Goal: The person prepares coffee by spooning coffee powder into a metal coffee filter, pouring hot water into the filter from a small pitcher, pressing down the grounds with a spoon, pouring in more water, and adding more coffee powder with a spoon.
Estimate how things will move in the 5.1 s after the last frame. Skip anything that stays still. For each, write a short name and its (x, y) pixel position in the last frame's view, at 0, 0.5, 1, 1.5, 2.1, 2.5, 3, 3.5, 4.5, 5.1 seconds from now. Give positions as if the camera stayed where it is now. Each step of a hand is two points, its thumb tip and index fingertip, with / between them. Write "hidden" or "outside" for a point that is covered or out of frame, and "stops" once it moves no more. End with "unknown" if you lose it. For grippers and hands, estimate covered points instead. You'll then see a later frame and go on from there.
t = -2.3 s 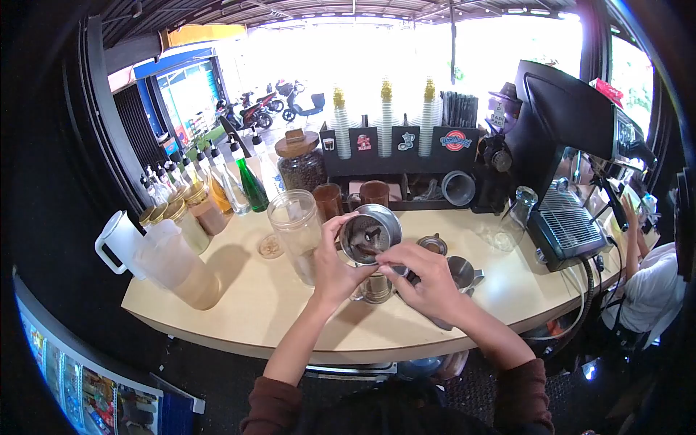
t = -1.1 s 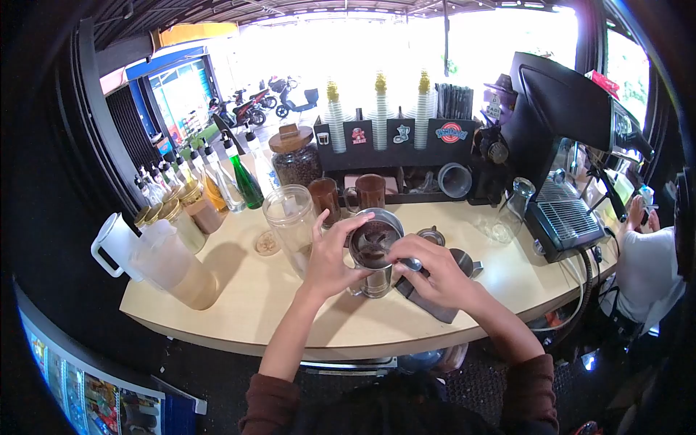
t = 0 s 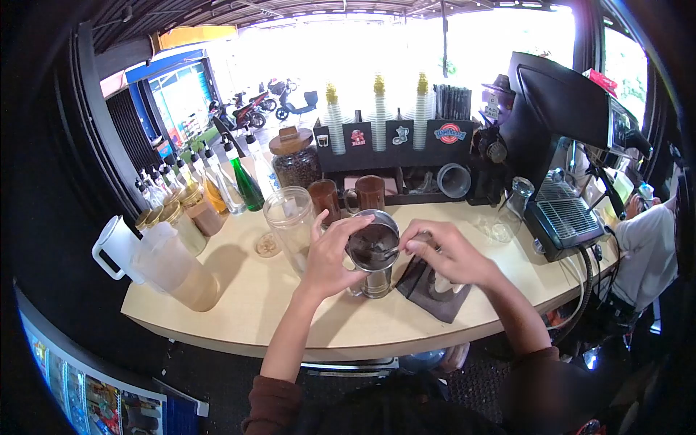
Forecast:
metal coffee filter: (373, 241) (376, 241) (370, 236) (368, 224) (368, 226) (369, 232) (370, 235) (375, 240) (373, 245) (369, 240)
metal spoon: (398, 248) (400, 237) (415, 233) (435, 276) (412, 295) stops
small steel pitcher: (448, 279) (448, 279) (448, 279) (448, 279) (448, 279) (448, 279) (450, 264) (425, 202) (384, 194) (391, 186)
left hand: (373, 265)/(369, 220) (377, 266)/(371, 220) (374, 262)/(365, 212) (380, 248)/(355, 196) (379, 250)/(355, 202) (376, 257)/(354, 212) (378, 259)/(352, 215) (383, 262)/(357, 218) (383, 265)/(358, 222) (377, 262)/(353, 220)
right hand: (409, 248)/(404, 245) (411, 238)/(404, 232) (438, 227)/(431, 228) (443, 284)/(439, 278) (422, 314)/(412, 299) (477, 254)/(478, 242) (476, 252)/(475, 260) (448, 183)/(462, 187) (390, 176)/(413, 171) (400, 168)/(421, 164)

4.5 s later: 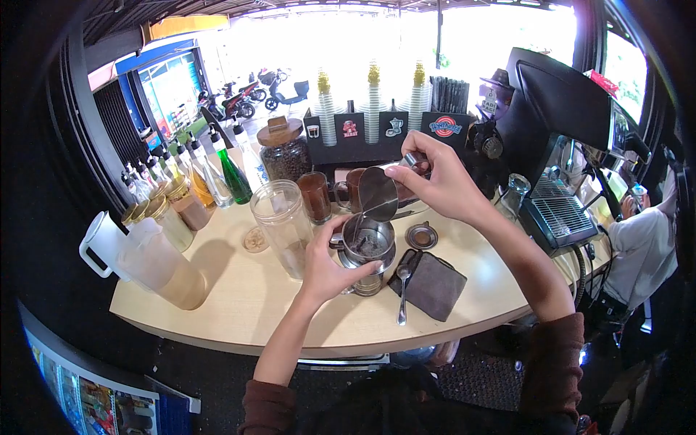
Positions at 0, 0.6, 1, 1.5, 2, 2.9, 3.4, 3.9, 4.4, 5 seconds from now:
metal coffee filter: (367, 243) (361, 237) (357, 229) (358, 222) (359, 224) (365, 240) stops
small steel pitcher: (383, 192) (390, 183) (400, 188) (436, 238) (448, 261) stops
left hand: (376, 263)/(351, 218) (370, 261)/(345, 216) (366, 252)/(341, 207) (369, 248)/(340, 198) (369, 248)/(342, 203) (328, 264)/(279, 230) (314, 271)/(285, 240) (292, 261)/(252, 234) (295, 262)/(253, 233) (299, 263)/(256, 236)
right hand: (387, 171)/(411, 166) (398, 162)/(419, 159) (410, 167)/(434, 166) (455, 219)/(468, 221) (470, 248)/(472, 255) (477, 216)/(476, 215) (287, 204)/(281, 204) (267, 221)/(271, 227) (296, 243)/(289, 235) (286, 247)/(287, 236)

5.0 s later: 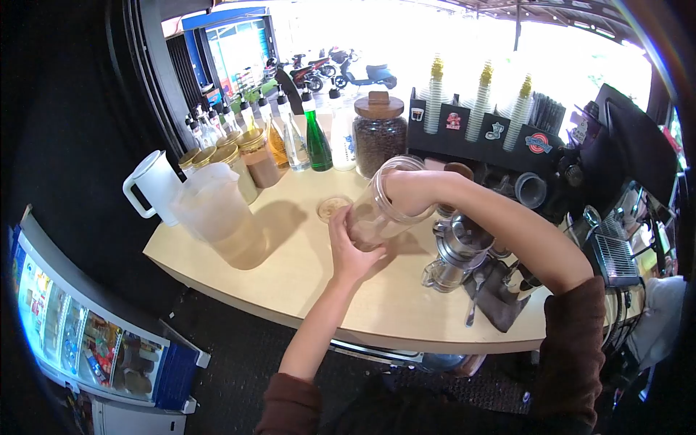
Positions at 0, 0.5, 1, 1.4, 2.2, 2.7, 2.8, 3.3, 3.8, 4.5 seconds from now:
white plastic spoon: hidden (382, 228) (394, 207) (428, 186) (519, 231) (515, 223) (515, 223) (510, 219) (509, 221) (517, 234)
left hand: (385, 244)/(348, 207) (384, 248)/(352, 209) (386, 245)/(351, 210) (390, 248)/(357, 211) (399, 253)/(373, 216) stops
right hand: (387, 226)/(386, 214) (399, 213)/(397, 210) (411, 202)/(405, 200) (454, 186)/(446, 186) (534, 245)/(527, 234) (530, 234)/(525, 222) (529, 235)/(523, 223) (523, 233)/(517, 221) (523, 234)/(517, 223) (529, 248)/(524, 236)

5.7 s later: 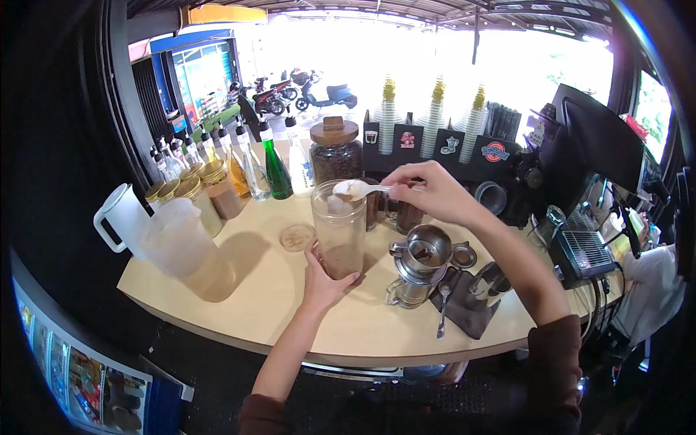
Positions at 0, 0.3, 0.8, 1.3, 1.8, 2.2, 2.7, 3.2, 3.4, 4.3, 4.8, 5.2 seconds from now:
small steel pitcher: (488, 281) (488, 281) (488, 281) (492, 286) (495, 282) (495, 281) (495, 283) (495, 245) (489, 230) (464, 211) (467, 209) (470, 208)
white plastic spoon: (370, 189) (352, 199) hidden hidden hidden hidden hidden hidden hidden hidden hidden hidden
left hand: (358, 274)/(314, 240) (357, 274)/(316, 239) (350, 269)/(308, 240) (423, 277)/(405, 231) (423, 284)/(408, 246) (415, 287)/(397, 249) (423, 287)/(412, 245) (425, 287)/(414, 249) (425, 287)/(412, 249) stops
right hand: (391, 193)/(385, 189) (356, 192)/(355, 188) (524, 248)/(517, 247) (512, 278)/(510, 285) (513, 280)/(510, 288) (511, 280)/(513, 285) (517, 280)/(518, 285) (522, 240)/(530, 242) (510, 220)/(524, 223) (473, 201)/(492, 199) (477, 200)/(495, 197) (479, 198)/(496, 196)

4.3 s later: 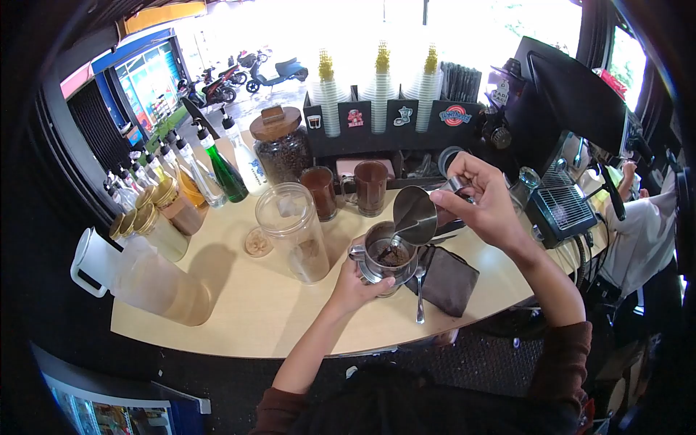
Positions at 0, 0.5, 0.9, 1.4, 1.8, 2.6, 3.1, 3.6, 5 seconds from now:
metal spoon: (420, 295) (420, 295) (420, 295) (420, 295) (420, 295) (420, 295) (421, 284) (430, 238) (411, 240)
small steel pitcher: (420, 214) (424, 210) (427, 206) (421, 203) (442, 209) (488, 233) stops
right hand: (431, 194)/(453, 189) (436, 193)/(457, 186) (438, 189)/(459, 183) (434, 183)/(457, 177) (460, 191)/(476, 189) (498, 239)/(504, 234) (432, 305)/(420, 299) (445, 237)/(439, 231) (418, 243)/(417, 232)

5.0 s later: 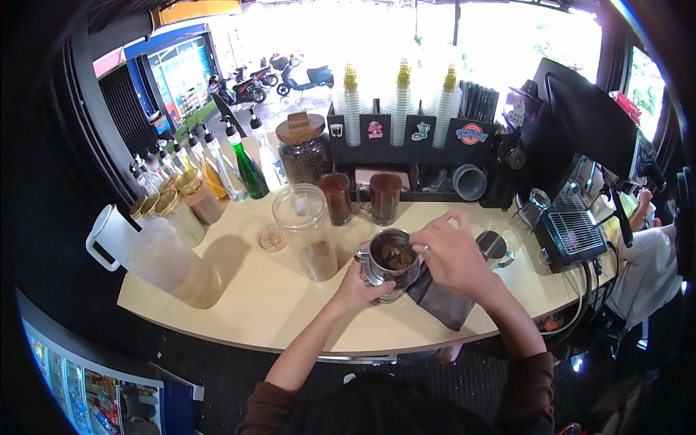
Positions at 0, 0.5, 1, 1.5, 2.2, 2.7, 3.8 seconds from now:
metal spoon: (412, 247) (402, 257) (404, 251) (404, 247) (415, 242) (405, 243) (395, 237)
left hand: (395, 286)/(380, 242) (394, 287)/(381, 242) (396, 286)/(381, 241) (396, 286)/(381, 242) (383, 283)/(351, 246) (412, 270)/(365, 221) (395, 242)/(388, 241)
right hand: (419, 250)/(418, 239) (408, 261)/(407, 252) (411, 256)/(407, 246) (410, 249)/(406, 242) (420, 244)/(417, 238) (407, 244)/(406, 236) (492, 237)/(500, 220)

